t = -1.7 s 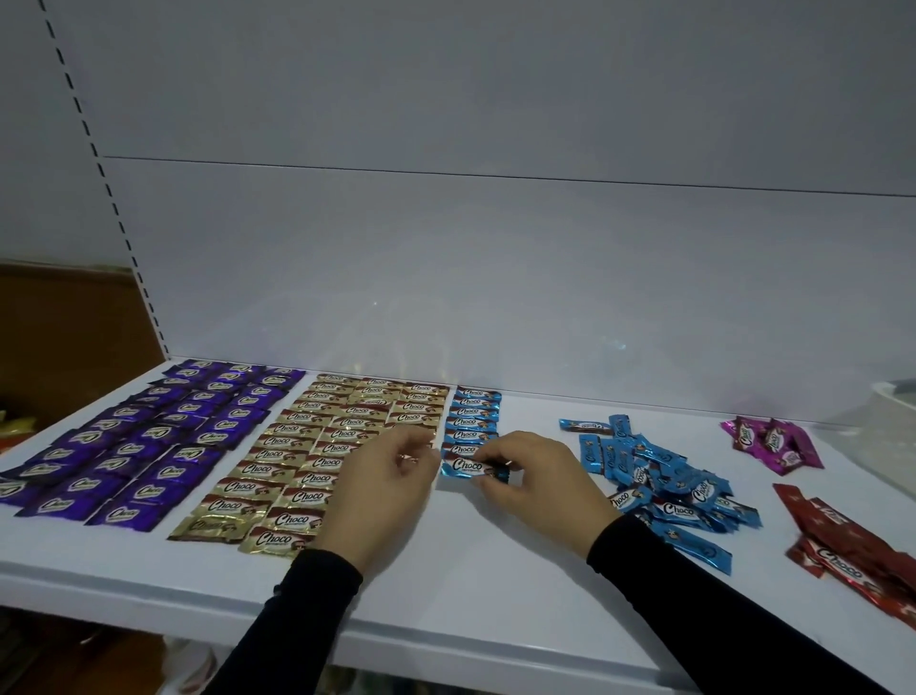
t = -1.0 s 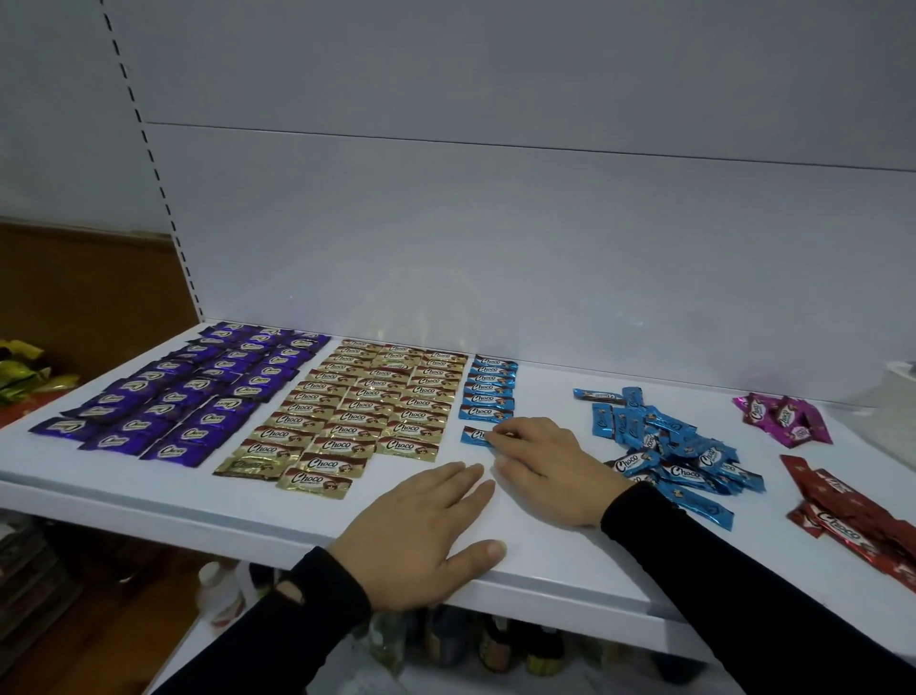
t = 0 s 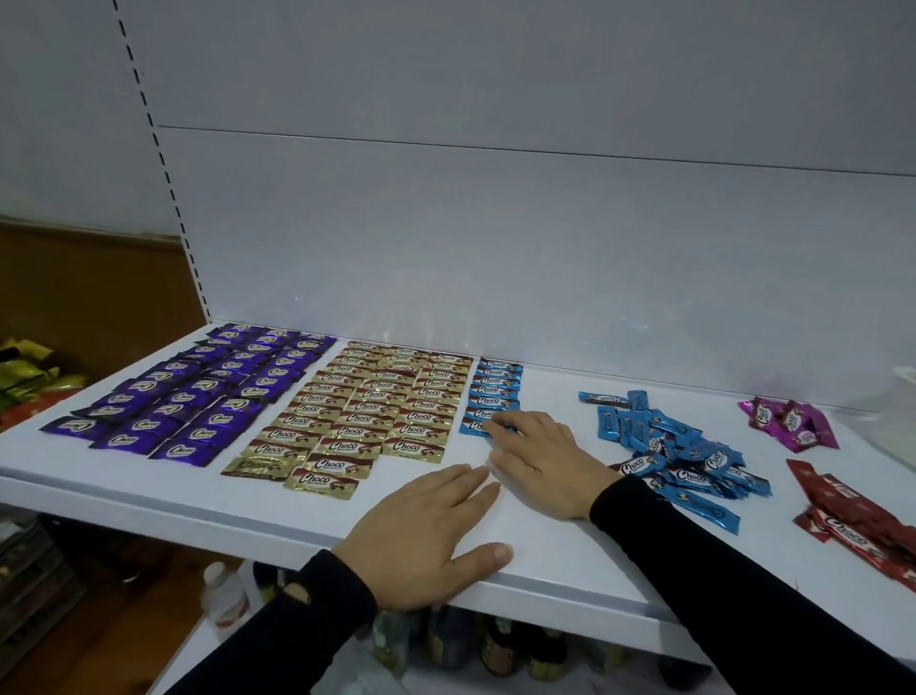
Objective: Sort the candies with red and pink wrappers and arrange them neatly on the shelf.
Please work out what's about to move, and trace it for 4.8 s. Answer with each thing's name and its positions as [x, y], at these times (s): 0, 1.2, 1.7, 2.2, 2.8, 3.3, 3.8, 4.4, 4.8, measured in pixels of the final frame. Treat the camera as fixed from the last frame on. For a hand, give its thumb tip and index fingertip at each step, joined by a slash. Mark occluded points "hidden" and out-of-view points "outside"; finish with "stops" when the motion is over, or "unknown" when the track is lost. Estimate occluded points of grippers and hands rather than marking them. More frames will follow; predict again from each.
bunch of blue candies: [646, 466] [671, 481] [659, 457] [671, 438] [616, 455] [604, 465] [613, 467] [567, 453] [566, 456]
handful of blue candies: [680, 446] [680, 446] [680, 446] [688, 456] [697, 468] [683, 467] [659, 458] [643, 447] [668, 438]
left hand: [506, 544]/[498, 472] [699, 502]/[672, 486] [674, 471]/[661, 465] [656, 384]/[694, 414] [625, 421]/[626, 430] [618, 432]/[619, 444] [637, 404]/[632, 418] [586, 432]/[573, 422] [589, 444]/[579, 432]
right hand: [494, 447]/[481, 425] [694, 489]/[677, 436] [722, 468]/[692, 445] [659, 434]/[660, 431] [680, 494]/[678, 455] [663, 476]/[668, 449] [630, 427]/[612, 422] [612, 436]/[612, 432] [663, 414]/[649, 415]

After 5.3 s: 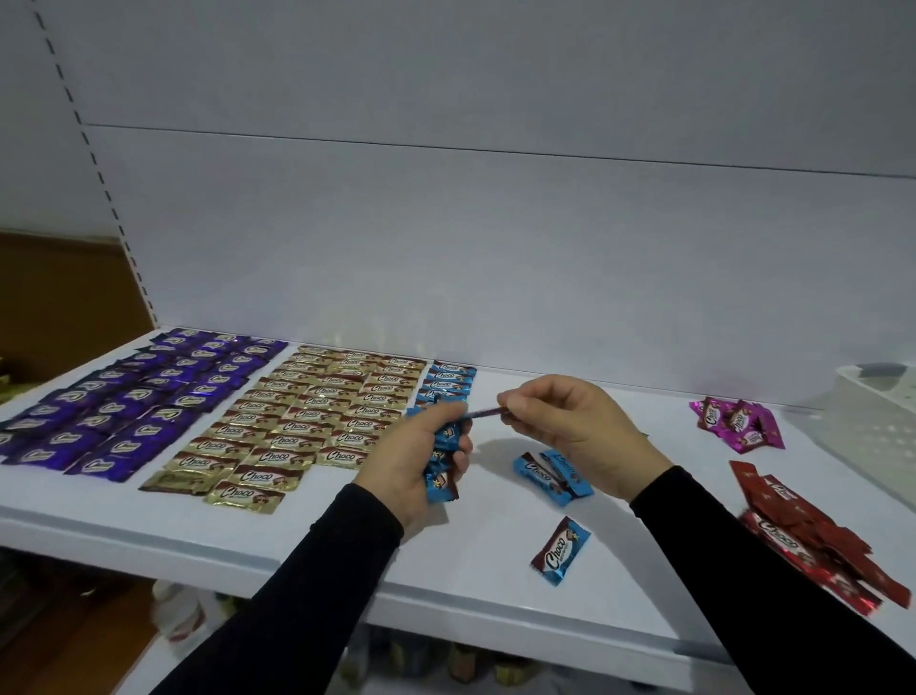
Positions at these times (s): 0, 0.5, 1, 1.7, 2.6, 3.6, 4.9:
bunch of blue candies: [442, 456] [381, 448] [383, 454] [376, 462] [336, 437] [368, 469] [362, 462]
blue Choco candy: [484, 413] [436, 429] [459, 441] [427, 449] [408, 459] hidden hidden
blue Choco candy: hidden hidden hidden hidden hidden [407, 441] [412, 461]
left hand: [472, 406]/[471, 416] [410, 406]/[395, 395] [416, 405]/[404, 399] [415, 425]/[402, 418] [360, 399]/[353, 399] [408, 439]/[415, 426] [402, 446]/[389, 405]
right hand: [508, 407]/[504, 401] [437, 443]/[436, 410] [437, 430]/[441, 410] [432, 465]/[425, 437] [405, 479]/[421, 484] [427, 420]/[420, 414] [405, 476]/[408, 450]

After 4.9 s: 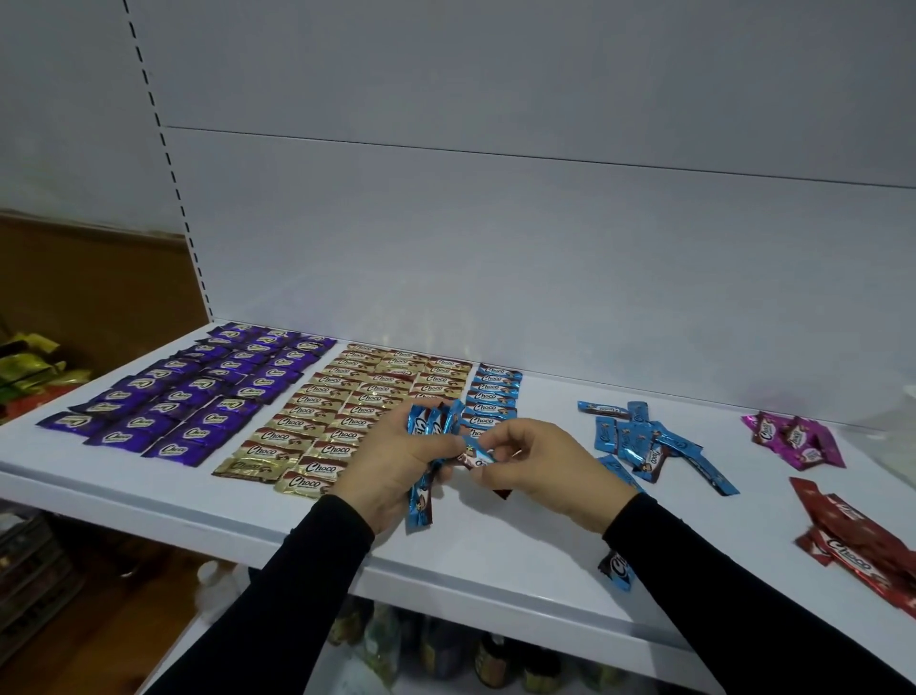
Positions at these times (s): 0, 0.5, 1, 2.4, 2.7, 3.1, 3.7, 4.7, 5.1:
bunch of blue candies: [426, 459] [428, 466] [420, 473] [408, 463] [421, 486] [408, 486] [404, 478] [384, 469] [388, 470]
blue Choco candy: [479, 460] [492, 449] [479, 456] [464, 469] stops
blue Choco candy: hidden hidden hidden hidden [464, 454] [464, 452] [473, 458] [448, 490] [449, 485]
left hand: [467, 445]/[452, 404] [465, 434]/[455, 415] [449, 448]/[444, 435] [429, 437]/[434, 430] [467, 452]/[478, 451] [462, 440]/[467, 453] [447, 450]/[436, 441] [416, 419]/[411, 422] [418, 420]/[414, 426]
right hand: [470, 475]/[473, 450] [488, 440]/[492, 409] [477, 464]/[478, 452] [468, 475]/[463, 451] [488, 432]/[478, 430] [492, 439]/[493, 436] [472, 472]/[481, 446] [455, 511]/[454, 501] [454, 510]/[453, 491]

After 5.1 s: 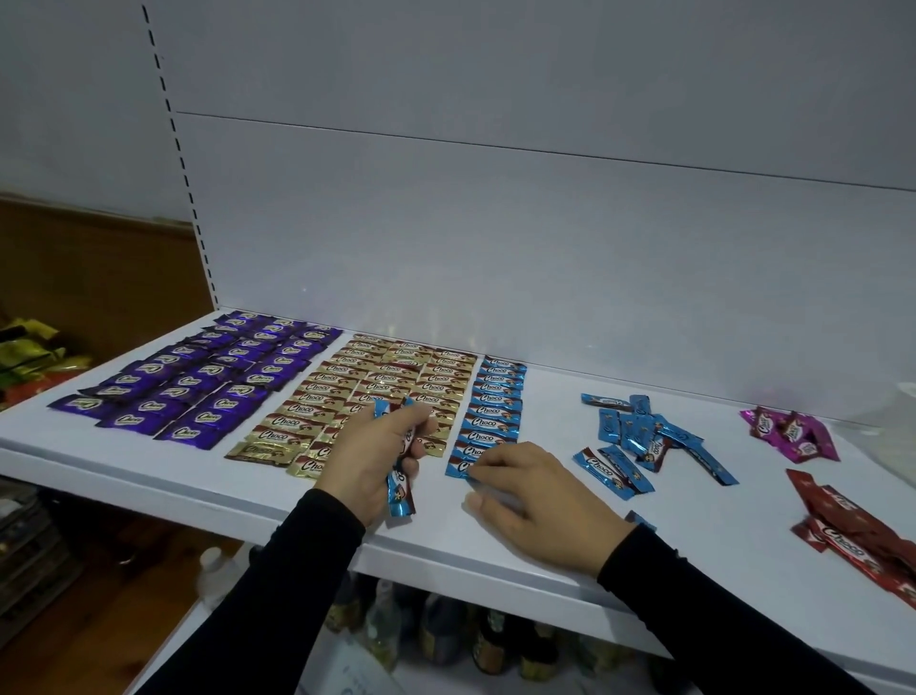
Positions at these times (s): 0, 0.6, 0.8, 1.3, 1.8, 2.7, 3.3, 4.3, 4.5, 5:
bunch of blue candies: [399, 456] [394, 416] [371, 400] [416, 429] [372, 410] [385, 416] [434, 452] [471, 436] [464, 422] [459, 377]
blue Choco candy: hidden [452, 462] [470, 455] [473, 466] [473, 496] [463, 488] [479, 491] stops
blue Choco candy: hidden hidden hidden hidden hidden hidden [471, 450] [529, 447] [516, 420] [552, 377]
left hand: [429, 407]/[425, 413] [410, 382]/[421, 391] [403, 394]/[389, 375] [454, 441]/[444, 430] [408, 405]/[395, 394] [422, 411]/[410, 404] [479, 447]/[488, 441] [503, 430]/[500, 418] [498, 417]/[491, 404] [455, 339]/[474, 352]
right hand: [466, 493]/[462, 477] [465, 474]/[465, 459] [487, 462]/[479, 451] [473, 482]/[470, 452] [476, 499]/[472, 477] [467, 518]/[463, 500] [498, 430]/[484, 425] [510, 407]/[515, 396] [499, 437]/[522, 412] [549, 381]/[550, 375]

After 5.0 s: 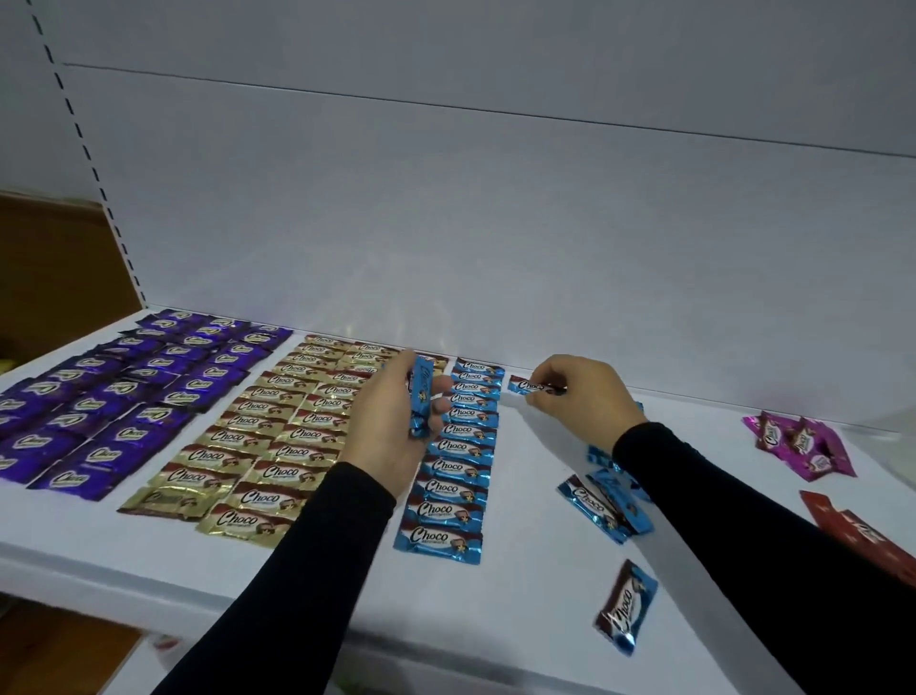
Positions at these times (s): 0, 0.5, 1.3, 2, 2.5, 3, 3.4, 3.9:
bunch of blue candies: [419, 396] [415, 381] [416, 381] [461, 401] [456, 409] [451, 398] [454, 394] [453, 390]
blue Choco candy: [532, 387] [526, 378] [515, 372] hidden hidden hidden hidden hidden
blue Choco candy: hidden hidden hidden [494, 380] [490, 392] [503, 400] [501, 417] [491, 392]
left hand: [413, 350]/[438, 364] [402, 339]/[434, 356] [402, 338]/[436, 357] [475, 383]/[486, 375] [471, 383]/[476, 380] [476, 393]/[473, 374] stops
right hand: [529, 393]/[530, 385] [538, 381]/[525, 385] [507, 384]/[515, 386] [512, 353]/[491, 374] [512, 390]/[503, 384] [495, 408]/[495, 393] [487, 408]/[489, 380] [497, 387]/[499, 383]

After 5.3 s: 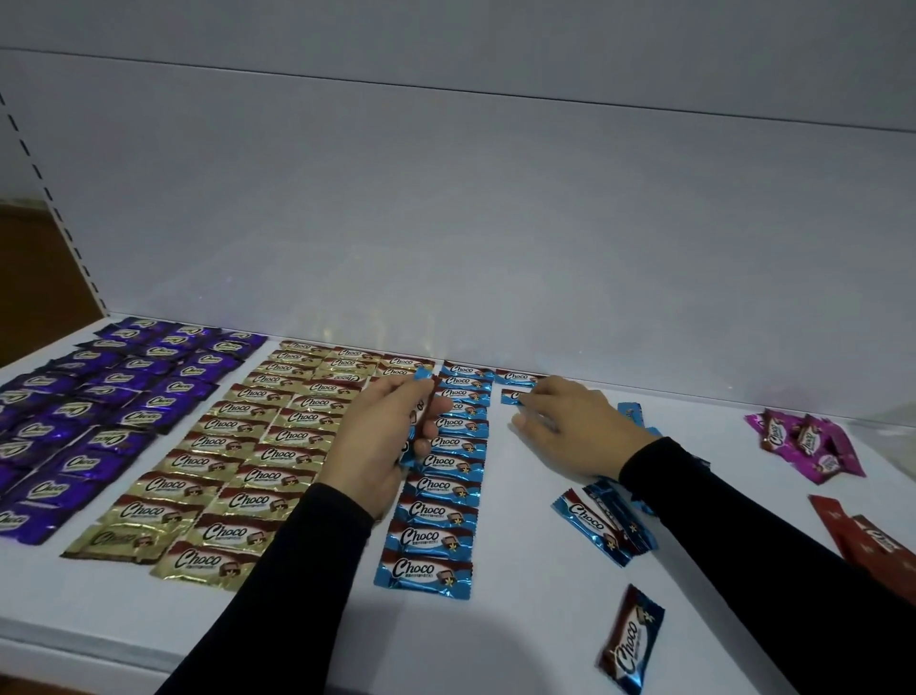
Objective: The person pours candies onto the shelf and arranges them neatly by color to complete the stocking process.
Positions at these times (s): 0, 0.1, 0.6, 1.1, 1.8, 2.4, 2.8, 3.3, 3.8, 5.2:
bunch of blue candies: [418, 416] [417, 416] [416, 414] [437, 449] [438, 424] [418, 428] [420, 427] [420, 431] [421, 429] [493, 431]
blue Choco candy: hidden hidden hidden [478, 406] [471, 410] [543, 402] [518, 409] [509, 407] [506, 404] [516, 409]
left hand: [426, 379]/[432, 381] [427, 381]/[431, 381] [427, 379]/[432, 380] [473, 406]/[482, 400] [464, 405]/[464, 399] [433, 381]/[437, 383] [435, 378]/[438, 381] [437, 379]/[440, 383] [437, 381]/[440, 384] [479, 426]/[488, 418]
right hand: [514, 414]/[527, 433] [511, 410]/[528, 433] [502, 408]/[517, 423] [491, 379]/[478, 396] [478, 412]/[478, 387] [524, 405]/[522, 395] [528, 403]/[521, 408] [508, 423]/[514, 424] [504, 419]/[509, 424] [513, 428]/[522, 403]

